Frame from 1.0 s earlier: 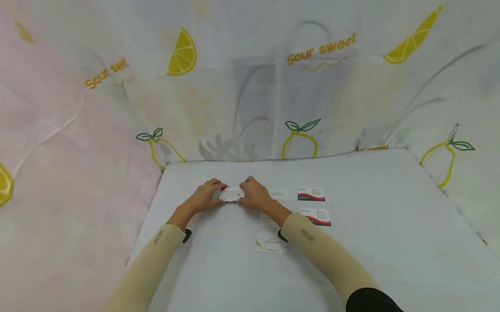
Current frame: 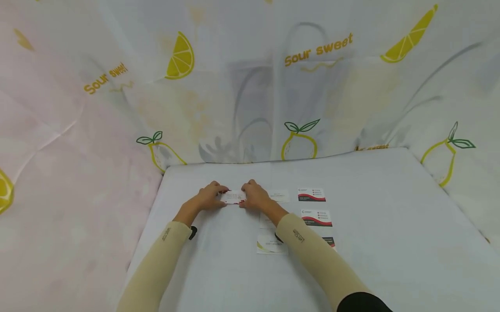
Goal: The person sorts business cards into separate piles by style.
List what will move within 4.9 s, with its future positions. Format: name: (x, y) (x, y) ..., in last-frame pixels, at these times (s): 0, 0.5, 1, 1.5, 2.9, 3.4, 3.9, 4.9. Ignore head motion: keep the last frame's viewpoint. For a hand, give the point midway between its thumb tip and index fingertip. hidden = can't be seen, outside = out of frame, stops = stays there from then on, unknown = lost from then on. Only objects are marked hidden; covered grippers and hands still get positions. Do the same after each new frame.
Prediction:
right hand: (236, 199) (236, 198) (237, 199) (237, 199) (238, 198) (238, 197) (237, 197) (247, 188)

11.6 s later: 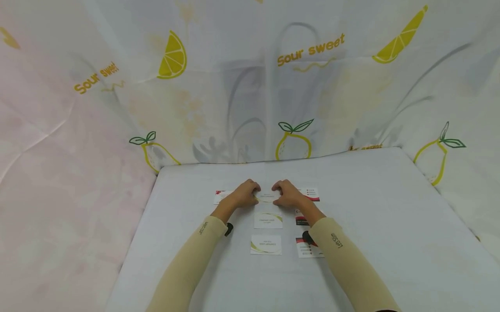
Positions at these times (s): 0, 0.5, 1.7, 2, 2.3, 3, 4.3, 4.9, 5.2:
left hand: (255, 197) (255, 197) (256, 196) (256, 196) (257, 194) (250, 209) (256, 221) stops
right hand: (269, 197) (269, 197) (269, 196) (270, 196) (269, 195) (269, 202) (270, 221) stops

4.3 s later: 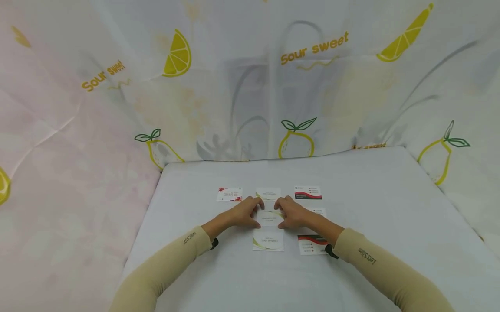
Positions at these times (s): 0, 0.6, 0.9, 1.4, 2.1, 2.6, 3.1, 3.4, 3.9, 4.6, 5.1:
white business card with gold curves: (270, 218) (269, 218) (270, 219) (269, 219) (269, 218) (269, 219) (270, 218) (270, 216) (270, 216) (270, 211) (271, 192)
left hand: (259, 218) (259, 219) (258, 219) (259, 220) (259, 219) (259, 219) (258, 219) (259, 217) (259, 216) (260, 213) (261, 194)
right hand: (272, 219) (272, 219) (272, 220) (272, 219) (271, 219) (272, 219) (272, 217) (273, 212) (274, 213) (273, 214) (274, 196)

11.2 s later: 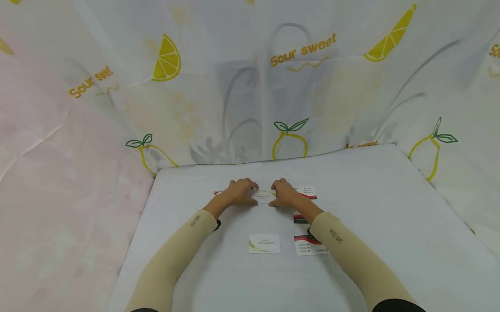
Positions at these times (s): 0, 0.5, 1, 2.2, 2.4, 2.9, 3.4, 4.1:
left hand: (253, 195) (233, 188) (227, 194) (231, 197) (231, 197) (242, 202) (253, 232) (252, 241)
right hand: (266, 197) (267, 197) (267, 196) (273, 200) (275, 201) (272, 214) (266, 228) (264, 242)

